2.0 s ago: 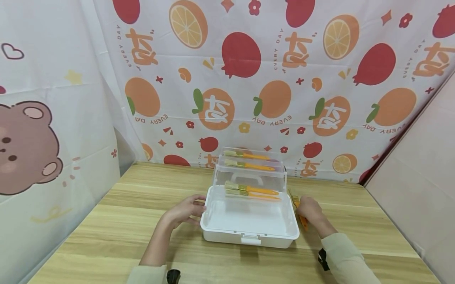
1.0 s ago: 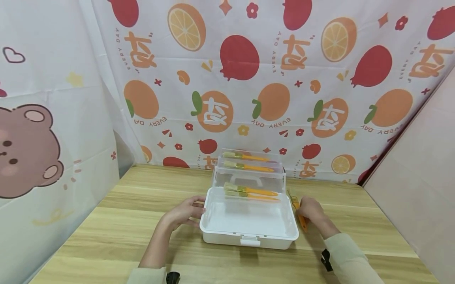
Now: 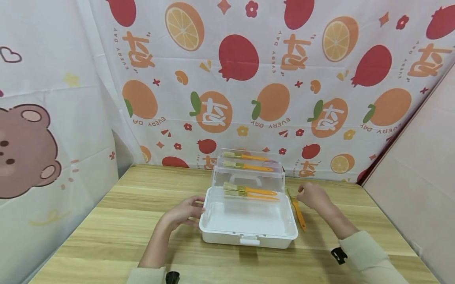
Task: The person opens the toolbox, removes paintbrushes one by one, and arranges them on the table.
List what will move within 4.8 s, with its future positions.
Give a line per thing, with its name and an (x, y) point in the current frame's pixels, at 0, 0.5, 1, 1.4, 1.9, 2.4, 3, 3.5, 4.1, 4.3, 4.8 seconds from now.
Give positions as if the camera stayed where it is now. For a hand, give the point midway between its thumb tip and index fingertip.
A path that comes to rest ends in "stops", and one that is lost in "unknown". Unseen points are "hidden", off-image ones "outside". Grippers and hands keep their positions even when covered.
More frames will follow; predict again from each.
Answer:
orange-handled paintbrush: hidden hidden hidden hidden hidden hidden (244, 225) (244, 225) (246, 220) (248, 217) (255, 214)
right hand: (287, 196) (275, 195) (258, 209) (243, 219) (238, 229) (241, 231) (241, 227) (242, 226) (245, 221) (247, 220) (253, 218)

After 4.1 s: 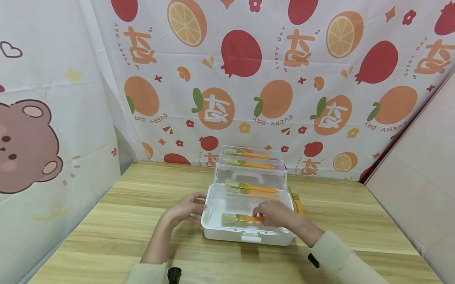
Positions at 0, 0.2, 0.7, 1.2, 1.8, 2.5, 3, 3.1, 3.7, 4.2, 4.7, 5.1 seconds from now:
orange-handled paintbrush: (249, 219) (251, 216) (258, 213) (266, 210) (278, 205) (293, 198) (301, 198) (303, 198) (317, 202) (319, 205) (315, 204) (311, 203)
right hand: (247, 220) (249, 219) (256, 217) (264, 215) (277, 211) (291, 206) (299, 207) (301, 207) (312, 211) (314, 214) (307, 214) (301, 209)

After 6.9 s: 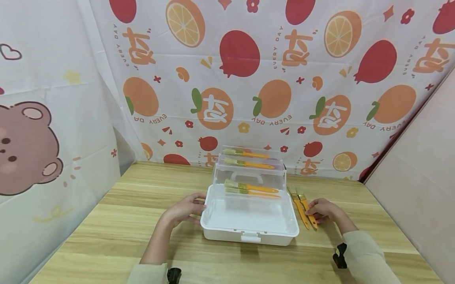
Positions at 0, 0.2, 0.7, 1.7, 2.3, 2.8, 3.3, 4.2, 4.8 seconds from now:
right hand: (296, 213) (297, 213) (296, 214) (295, 213) (300, 207) (293, 190) (275, 183) (246, 193) (246, 195)

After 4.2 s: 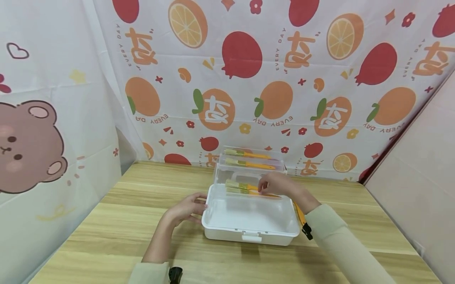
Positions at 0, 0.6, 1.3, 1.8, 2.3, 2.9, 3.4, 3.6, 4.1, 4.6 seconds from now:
orange-handled paintbrush: (253, 192) (254, 193) (253, 191) (255, 189) (255, 187) (261, 182) (274, 179) (281, 180) (296, 180) (306, 183)
right hand: (248, 194) (247, 196) (249, 194) (250, 193) (250, 192) (255, 187) (271, 185) (277, 184) (293, 184) (302, 190)

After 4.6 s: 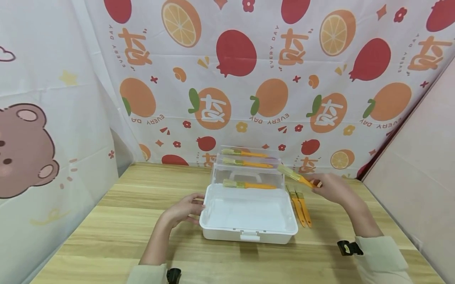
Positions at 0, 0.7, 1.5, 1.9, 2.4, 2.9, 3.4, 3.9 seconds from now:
orange-handled paintbrush: (303, 181) (309, 188) (315, 196) (315, 199) (313, 204) stops
right hand: (298, 187) (303, 196) (308, 203) (306, 206) (302, 207) (301, 207) stops

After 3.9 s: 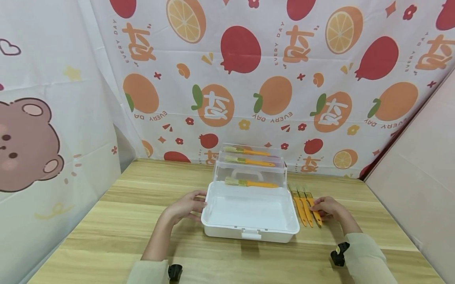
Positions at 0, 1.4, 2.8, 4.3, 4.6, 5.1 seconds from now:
right hand: (300, 208) (300, 206) (301, 200) (257, 186) (252, 189) (248, 186)

